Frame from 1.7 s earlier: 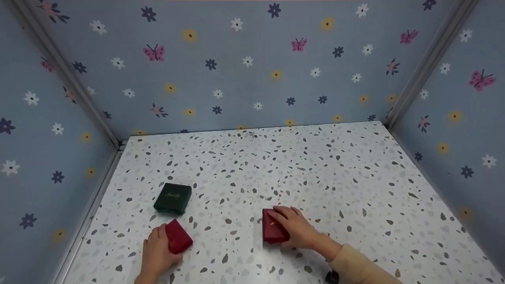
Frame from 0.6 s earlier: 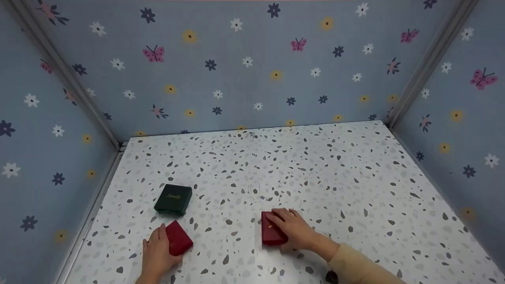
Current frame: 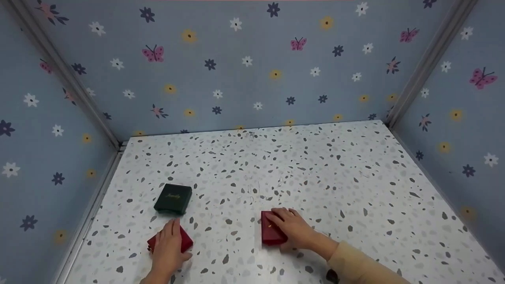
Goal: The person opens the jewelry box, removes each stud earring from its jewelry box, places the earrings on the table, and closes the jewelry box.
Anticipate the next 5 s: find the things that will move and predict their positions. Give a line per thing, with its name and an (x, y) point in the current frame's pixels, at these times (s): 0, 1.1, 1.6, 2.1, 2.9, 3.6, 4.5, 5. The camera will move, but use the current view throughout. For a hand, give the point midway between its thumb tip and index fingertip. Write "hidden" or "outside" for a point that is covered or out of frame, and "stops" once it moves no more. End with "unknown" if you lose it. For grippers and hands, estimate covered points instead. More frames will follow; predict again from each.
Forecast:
left hand: (180, 233) (232, 220) (247, 222) (256, 223) stops

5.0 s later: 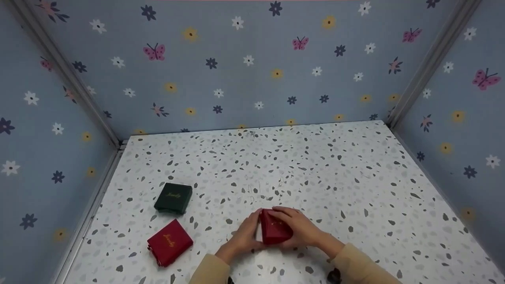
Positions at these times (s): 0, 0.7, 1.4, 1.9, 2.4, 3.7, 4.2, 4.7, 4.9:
red jewelry box lid: (277, 224) (284, 221) (302, 219) (310, 220) (312, 222) stops
right hand: (268, 224) (275, 219) (294, 217) (301, 217) (300, 220) (298, 218) (293, 213) (284, 214) (281, 215)

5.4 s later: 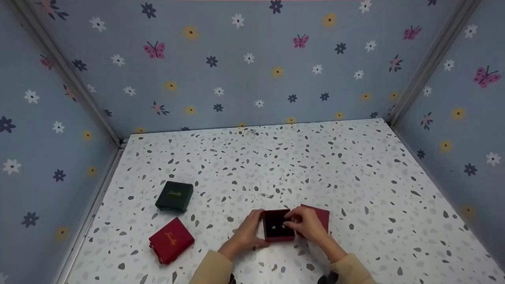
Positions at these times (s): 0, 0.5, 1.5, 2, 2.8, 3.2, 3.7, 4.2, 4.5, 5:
small silver stud earring: (283, 226) (283, 227) (283, 226) (283, 225) (282, 222) (284, 215) (287, 202) (289, 190) (290, 186) (290, 182)
right hand: (279, 217) (277, 220) (277, 222) (277, 221) (277, 217) (279, 211) (282, 198) (284, 186) (285, 181) (286, 177)

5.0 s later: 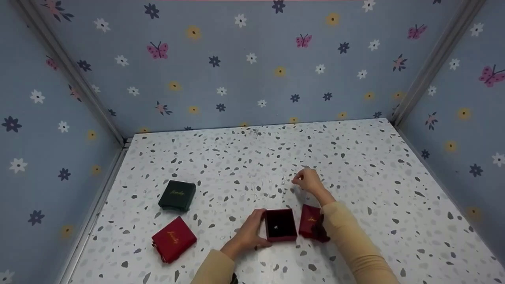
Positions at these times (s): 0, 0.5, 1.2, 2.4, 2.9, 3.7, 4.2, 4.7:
right hand: (288, 177) (290, 177) (289, 178) (293, 177) (288, 182) (277, 196) (270, 211) (267, 219)

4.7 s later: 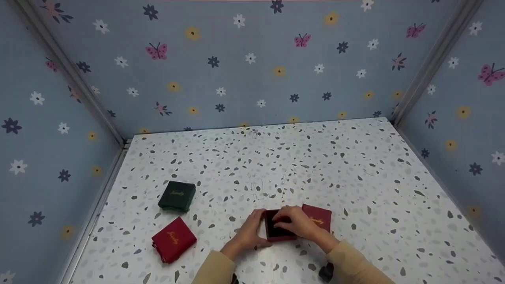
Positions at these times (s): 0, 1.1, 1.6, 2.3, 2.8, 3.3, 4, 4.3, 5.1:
small silver stud earring: (275, 226) (275, 227) (275, 226) (275, 224) (276, 217) (280, 207) (288, 192) (291, 190) (297, 192)
right hand: (267, 219) (270, 223) (269, 222) (269, 219) (271, 212) (275, 202) (283, 187) (286, 185) (292, 189)

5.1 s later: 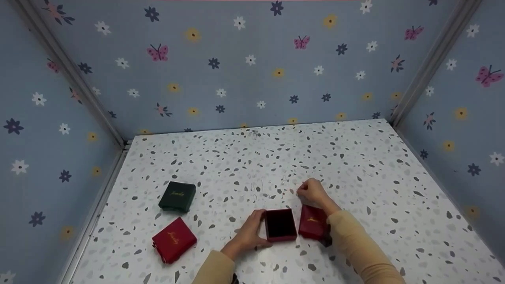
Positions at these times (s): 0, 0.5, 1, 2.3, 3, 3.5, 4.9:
red jewelry box lid: (314, 222) (314, 222) (314, 222) (314, 222) (315, 222) (314, 221) (297, 221)
right hand: (292, 189) (294, 188) (293, 189) (299, 210) (300, 216) (301, 216) (287, 217)

